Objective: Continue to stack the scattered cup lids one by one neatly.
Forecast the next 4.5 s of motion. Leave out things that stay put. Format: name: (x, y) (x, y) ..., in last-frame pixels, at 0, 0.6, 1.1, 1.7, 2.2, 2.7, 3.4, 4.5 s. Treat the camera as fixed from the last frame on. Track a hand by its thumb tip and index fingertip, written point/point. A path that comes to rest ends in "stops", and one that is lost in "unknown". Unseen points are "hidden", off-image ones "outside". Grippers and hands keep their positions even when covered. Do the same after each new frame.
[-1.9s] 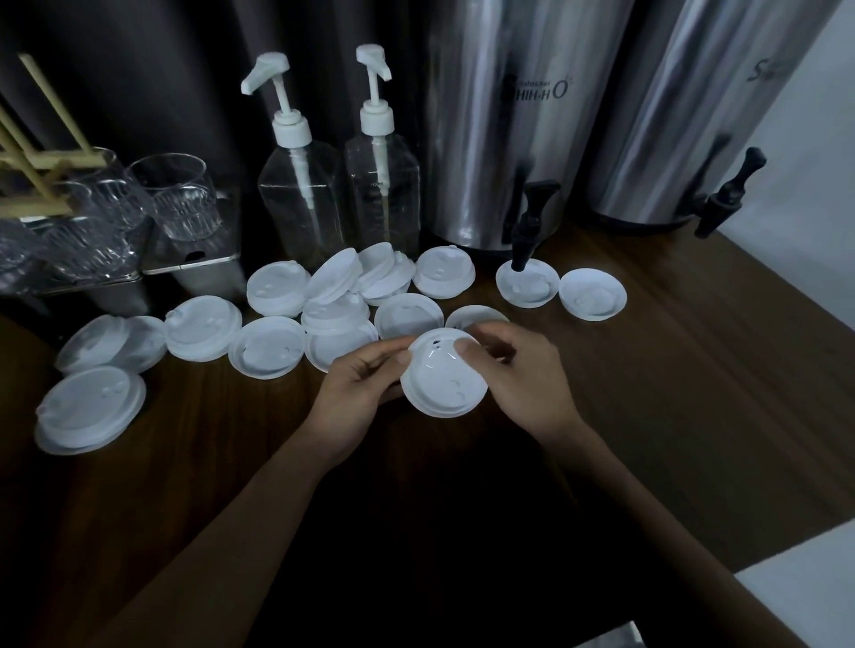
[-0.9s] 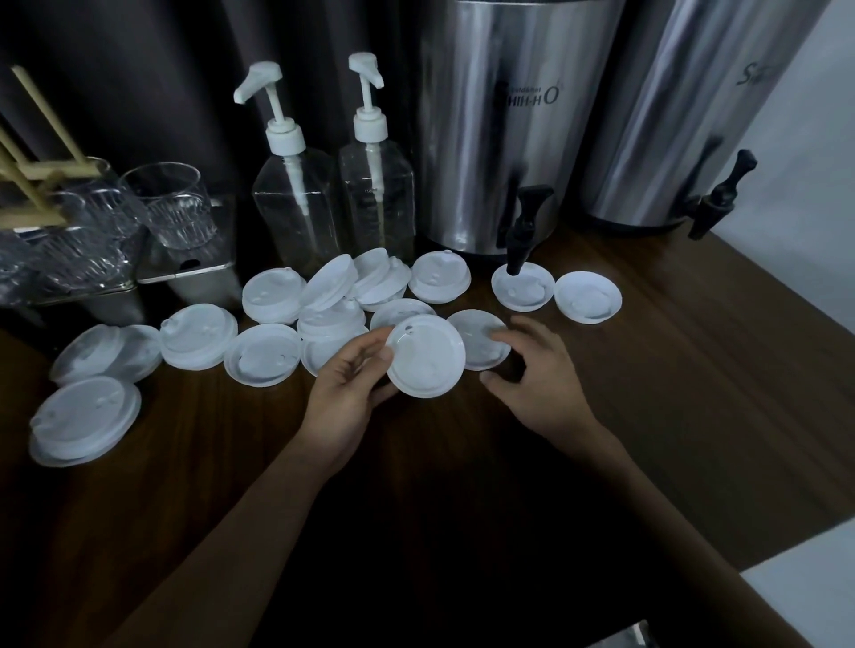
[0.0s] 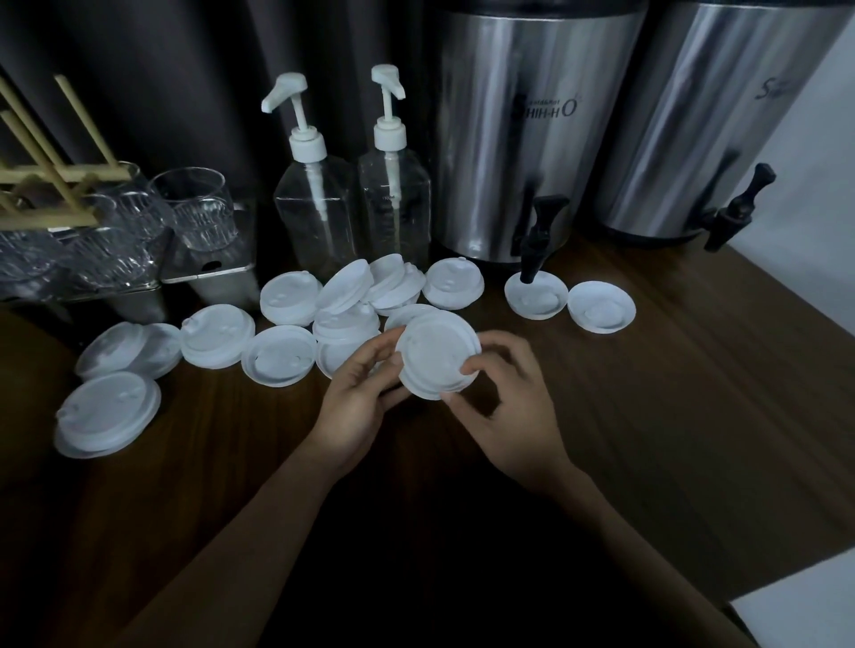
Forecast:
white plastic cup lid: (441, 351) (442, 366) (440, 370) hidden hidden hidden hidden hidden
white plastic cup lid: (536, 295) (536, 295) (536, 295) (536, 295) (519, 310) (510, 320) (447, 364) (445, 370)
right hand: (448, 393)/(466, 373) (423, 401)/(456, 329) (430, 412)/(444, 329) (517, 345)/(530, 315) (511, 360)/(517, 327) (497, 363)/(518, 341) (429, 407)/(461, 335) (436, 375)/(459, 314)

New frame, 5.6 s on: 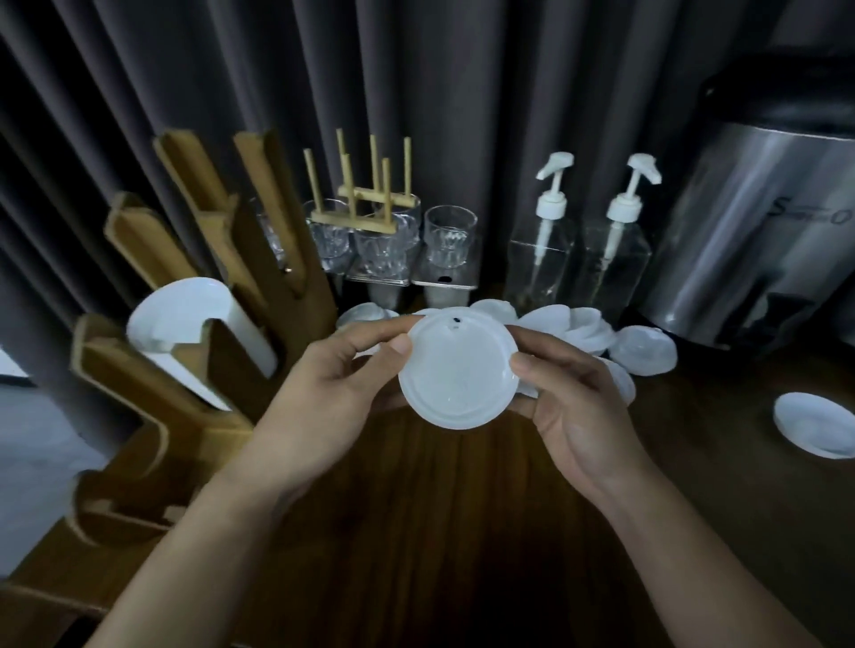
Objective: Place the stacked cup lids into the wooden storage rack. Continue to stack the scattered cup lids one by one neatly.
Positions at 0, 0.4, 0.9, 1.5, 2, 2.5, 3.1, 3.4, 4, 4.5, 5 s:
stack of white cup lids: (458, 369) (254, 336) (74, 311) (119, 291) (146, 297) (152, 296) (147, 300) (132, 297) (107, 293) hidden hidden
left hand: (402, 337)/(432, 321) (186, 299)/(249, 277) (42, 282)/(66, 273) (99, 260)/(131, 260) (131, 270)/(157, 279) (131, 262)/(157, 281) (129, 265)/(156, 288) (103, 253)/(132, 266) (281, 296)/(298, 283) (559, 391)/(568, 383) (629, 414)/(642, 408)
right hand: (511, 352)/(491, 327) (347, 324)/(346, 301) (205, 299)/(210, 286) (192, 268)/(214, 283) (220, 279)/(220, 288) (218, 259)/(242, 294) (225, 278)/(228, 294) (220, 270)/(230, 283) (386, 304)/(375, 296) (661, 400)/(659, 395) (770, 430)/(784, 411)

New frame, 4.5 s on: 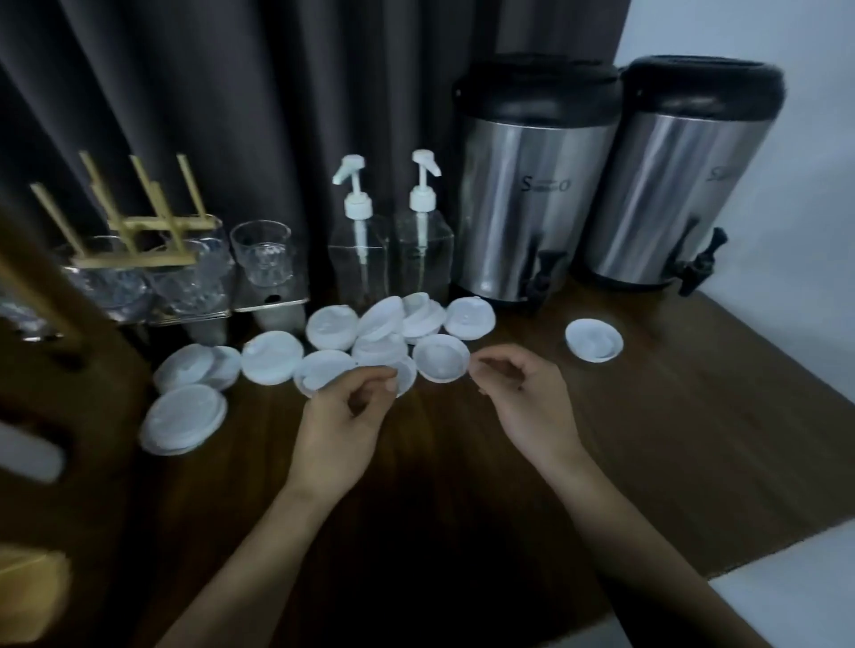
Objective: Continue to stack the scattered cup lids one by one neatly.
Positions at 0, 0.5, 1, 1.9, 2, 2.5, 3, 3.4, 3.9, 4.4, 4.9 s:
white plastic cup lid: (593, 339) (593, 335) (542, 348) (410, 378) (414, 381) (406, 379) (403, 383) (434, 402) (436, 402) (438, 404) (408, 380)
white plastic cup lid: (441, 358) (441, 358) (441, 358) (441, 358) (443, 356) (447, 350) (448, 361) (436, 398) (436, 399) (438, 401) hidden
left hand: (391, 383)/(398, 372) (463, 379)/(471, 370) (456, 380)/(461, 370) (395, 386)/(387, 362) (397, 389)/(387, 363) (391, 388)/(385, 364) (391, 392)/(388, 364) (405, 396)/(408, 378) (402, 402)/(410, 379) (407, 401)/(413, 378) (376, 384)/(381, 367)
right hand: (472, 363)/(469, 359) (560, 356)/(566, 337) (549, 374)/(545, 367) (466, 375)/(458, 354) (464, 372)/(461, 350) (461, 378)/(467, 349) (468, 374)/(465, 351) (448, 385)/(459, 384) (446, 379)/(443, 370) (446, 383)/(447, 372) (468, 348)/(478, 321)

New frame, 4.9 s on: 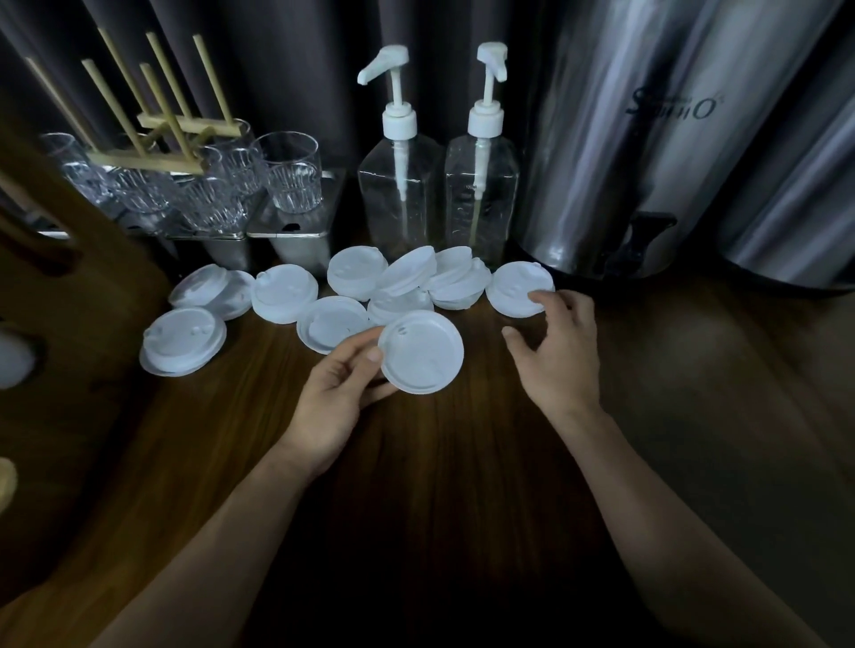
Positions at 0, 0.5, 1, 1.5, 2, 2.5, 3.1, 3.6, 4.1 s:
white plastic cup lid: (421, 353) (426, 360) (428, 364) (433, 371) (432, 371) (429, 373) stops
white plastic cup lid: (520, 289) (517, 290) (511, 305) (496, 320) (495, 325) (442, 356) (428, 366) stops
left hand: (376, 352)/(390, 332) (380, 356)/(397, 335) (384, 358)/(400, 337) (392, 362)/(407, 345) (391, 362)/(407, 344) (397, 363)/(404, 343) (384, 356)/(404, 343) (382, 358)/(404, 339) (384, 361)/(405, 335)
right hand: (509, 328)/(530, 296) (492, 329)/(520, 310) (493, 336)/(535, 302) (481, 351)/(528, 295) (476, 356)/(520, 301) (441, 400)/(448, 314) (401, 418)/(423, 318) (402, 426)/(427, 328) (402, 421)/(429, 320)

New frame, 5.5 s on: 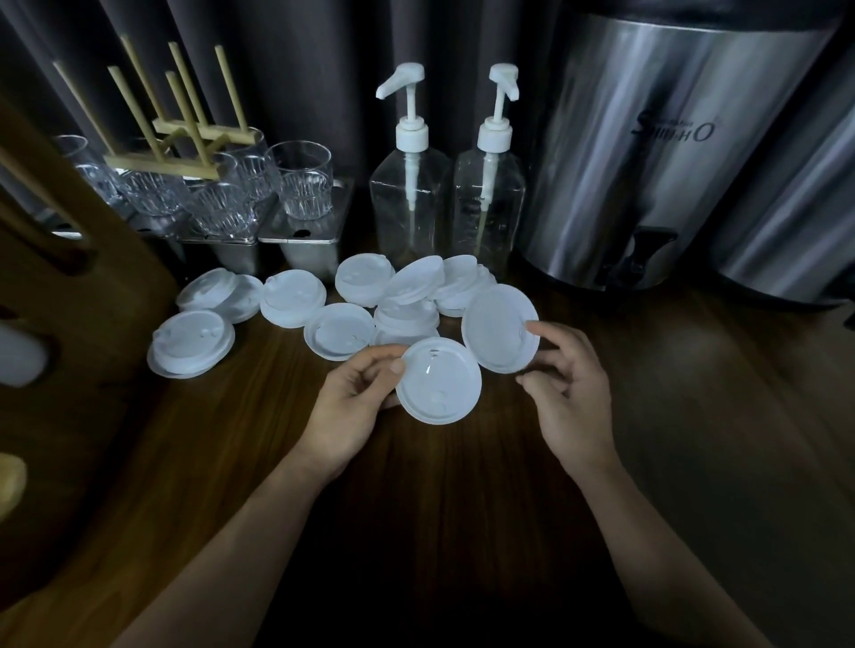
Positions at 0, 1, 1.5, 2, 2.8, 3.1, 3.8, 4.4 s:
white plastic cup lid: (438, 381) (447, 384) (450, 384) (452, 386) (448, 376) (464, 373) (479, 360) (494, 365)
white plastic cup lid: (501, 327) (448, 382) (451, 380) (452, 384) (450, 374) hidden hidden hidden
white plastic cup lid: (414, 281) (414, 281) (414, 281) (414, 281) (414, 281) (414, 281) (420, 276) (463, 340)
left hand: (397, 365)/(411, 354) (405, 373)/(420, 352) (407, 372)/(422, 353) (423, 397)/(424, 355) (412, 382)/(422, 346) (424, 390)/(430, 350) (413, 301)/(419, 286) (439, 382)/(453, 369)
right hand: (523, 374)/(524, 326) (450, 362)/(450, 346) (448, 363)/(452, 345) (454, 352)/(453, 342) (437, 427)/(465, 330) (455, 421)/(484, 331) (461, 399)/(504, 321) (464, 402)/(500, 328)

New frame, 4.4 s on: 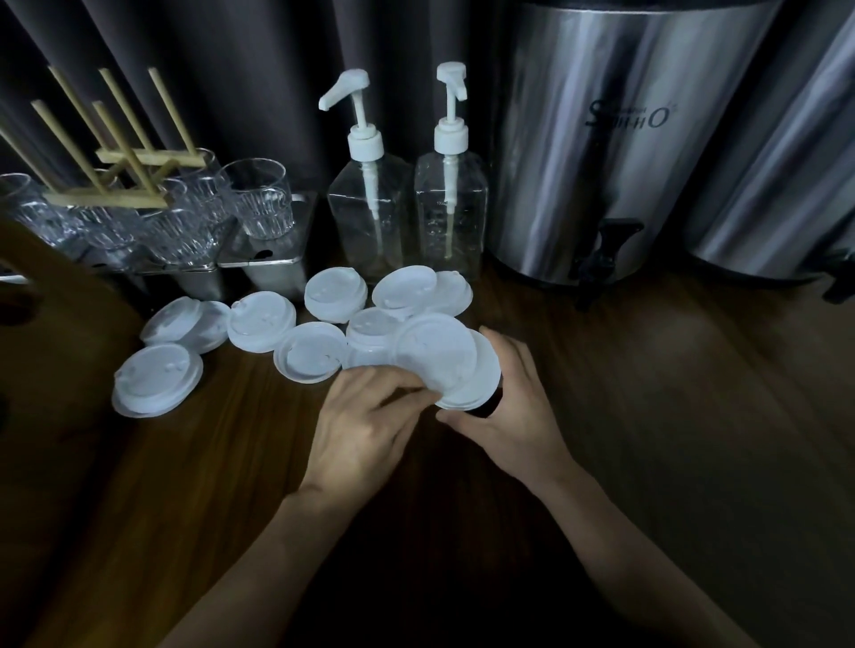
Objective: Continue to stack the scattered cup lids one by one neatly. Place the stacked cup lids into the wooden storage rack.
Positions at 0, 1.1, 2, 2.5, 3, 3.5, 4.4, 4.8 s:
white plastic cup lid: (470, 374) (456, 372) (452, 374) (441, 381) (438, 385) (441, 388) (435, 393) (376, 408)
white plastic cup lid: (434, 353) (455, 367) (436, 394) (440, 379) (437, 384) (440, 387) (435, 392) hidden
left hand: (413, 398)/(427, 384) (435, 416)/(432, 396) (464, 425)/(433, 369) (446, 401)/(416, 356) (391, 347)/(424, 342) (400, 360)/(419, 345) (395, 373)/(416, 358) (328, 394)/(346, 361)
right hand: (443, 415)/(473, 335) (436, 416)/(465, 335) (436, 428)/(456, 346) (429, 429)/(450, 344) (428, 437)/(447, 346) (420, 447)/(453, 336) (423, 446)/(445, 344) (370, 461)/(389, 348)

